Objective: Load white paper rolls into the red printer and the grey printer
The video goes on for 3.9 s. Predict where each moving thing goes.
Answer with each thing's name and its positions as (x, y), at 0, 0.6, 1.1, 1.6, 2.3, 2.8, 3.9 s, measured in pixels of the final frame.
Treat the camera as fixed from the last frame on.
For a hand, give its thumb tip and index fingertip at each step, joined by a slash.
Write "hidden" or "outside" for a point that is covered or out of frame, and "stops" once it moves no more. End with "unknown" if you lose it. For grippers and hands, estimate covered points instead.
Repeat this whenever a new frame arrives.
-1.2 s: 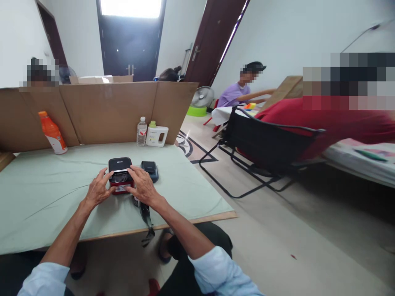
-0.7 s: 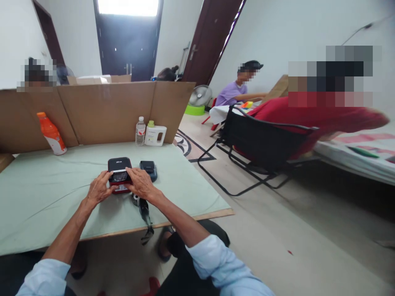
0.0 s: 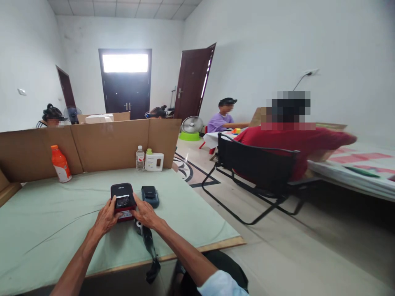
red printer with black lid: (123, 201) (109, 200) (80, 204) (80, 206) (83, 203) stops
left hand: (118, 212)/(116, 195) (104, 211)/(102, 194) (76, 215)/(74, 201) (74, 217)/(72, 206) (76, 217)/(72, 206) (139, 237)/(137, 210) (148, 200)/(151, 195)
right hand: (132, 211)/(129, 193) (119, 209)/(116, 192) (88, 213)/(88, 196) (97, 211)/(93, 198) (154, 198)/(150, 199) (155, 226)/(145, 217) (156, 209)/(151, 207)

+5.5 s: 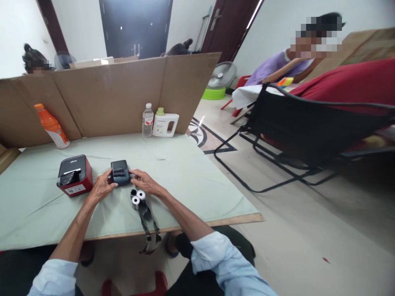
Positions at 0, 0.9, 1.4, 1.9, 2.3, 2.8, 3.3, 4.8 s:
left hand: (117, 184)/(116, 171) (111, 167)/(112, 161) (112, 168)/(113, 160) (112, 171)/(113, 161) (112, 169)/(112, 161) (112, 173)/(113, 161) stops

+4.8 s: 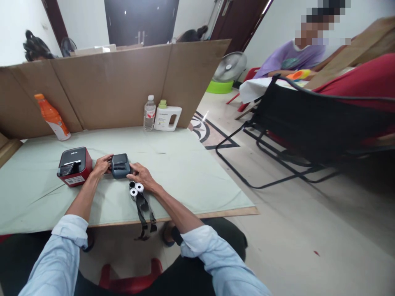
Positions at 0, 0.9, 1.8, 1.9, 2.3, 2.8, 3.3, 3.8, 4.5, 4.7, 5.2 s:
small grey printer: (120, 165) (121, 166) (121, 164) (121, 164) (122, 165) (122, 164) (122, 164) (126, 159) stops
white paper roll with short grey tail: hidden hidden (119, 160) (119, 160) (120, 160) (120, 160) (119, 158) (134, 161) (147, 167) (154, 174) (153, 181)
left hand: (113, 165)/(114, 154) (113, 166)/(113, 153) (112, 153)/(114, 153) unknown
right hand: (128, 177)/(125, 166) (127, 176)/(126, 166) (127, 176)/(126, 164) (127, 176)/(126, 164) (127, 176)/(126, 165) (127, 176)/(126, 164) (127, 173)/(126, 162) (131, 165)/(133, 166) (150, 165)/(154, 170) (157, 175)/(163, 178) (163, 180)/(163, 182)

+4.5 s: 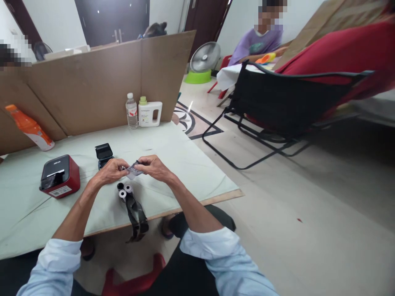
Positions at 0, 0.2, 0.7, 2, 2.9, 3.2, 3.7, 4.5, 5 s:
white paper roll with long black tail: (122, 194) (122, 194) (122, 194) (120, 197) (111, 193) hidden hidden (107, 197) (107, 197)
thin paper roll with black core: (120, 187) (120, 187) (120, 187) (120, 187) (120, 187) (118, 189) (118, 192) (114, 177) (106, 163)
white paper roll with short grey tail: (133, 169) (141, 175) (140, 181) (136, 184) (136, 184) (136, 184) (137, 184) (134, 186) (132, 188)
left hand: (127, 172)/(131, 173) (131, 177)/(137, 178) (134, 183)/(141, 185) (122, 199)/(121, 182) (116, 193)/(120, 182) (115, 192)/(121, 186) (115, 197)/(122, 191) (107, 176)/(109, 170) (102, 165)/(105, 160)
right hand: (134, 167)/(139, 171) (142, 175)/(149, 178) (148, 180)/(149, 182) (135, 183)/(134, 182) (135, 182)/(134, 182) (135, 181)/(134, 181) (135, 182)/(134, 182) (121, 175)/(110, 174) (111, 160)/(106, 163)

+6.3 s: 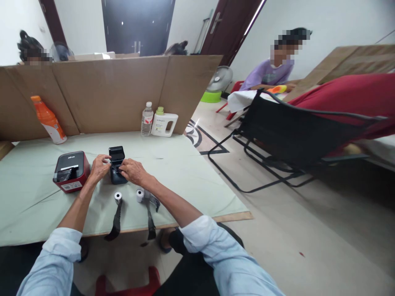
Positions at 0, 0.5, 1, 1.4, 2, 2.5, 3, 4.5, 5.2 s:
small grey printer: (118, 171) (117, 171) (118, 171) (118, 171) (119, 171) (119, 169) (149, 162) (151, 168) (151, 166)
left hand: (109, 165)/(111, 158) (111, 158)/(110, 147) (112, 170)/(116, 165) (115, 181)/(115, 166) (117, 182)/(115, 168) (114, 181)/(116, 164) (142, 175)/(146, 156) (63, 175)/(62, 170) (63, 175)/(67, 174)
right hand: (121, 172)/(120, 172) (120, 175)/(119, 174) (121, 176)/(121, 178) (121, 178)/(120, 174) (125, 180)/(122, 167) (125, 179)/(124, 164) (153, 171)/(152, 158) (158, 174)/(160, 163) (84, 180)/(82, 171)

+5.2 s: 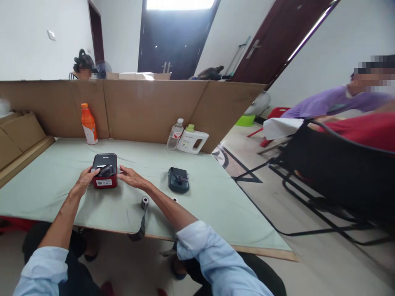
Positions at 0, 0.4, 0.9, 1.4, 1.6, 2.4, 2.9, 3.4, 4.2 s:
red printer with black lid: (105, 170) (119, 168) (149, 173) stops
left hand: (101, 168)/(100, 168) (117, 169)/(114, 162) (149, 175)/(144, 166) (142, 182)/(139, 164) (141, 181)/(138, 162) (139, 181)/(141, 171) (140, 181)/(140, 172) (140, 181)/(140, 174) (142, 178)/(143, 171)
right hand: (116, 176)/(114, 168) (128, 178)/(121, 169) (161, 184)/(151, 172) (160, 184)/(154, 171) (160, 186)/(153, 175) (160, 186)/(155, 173) (157, 185)/(153, 177) unknown

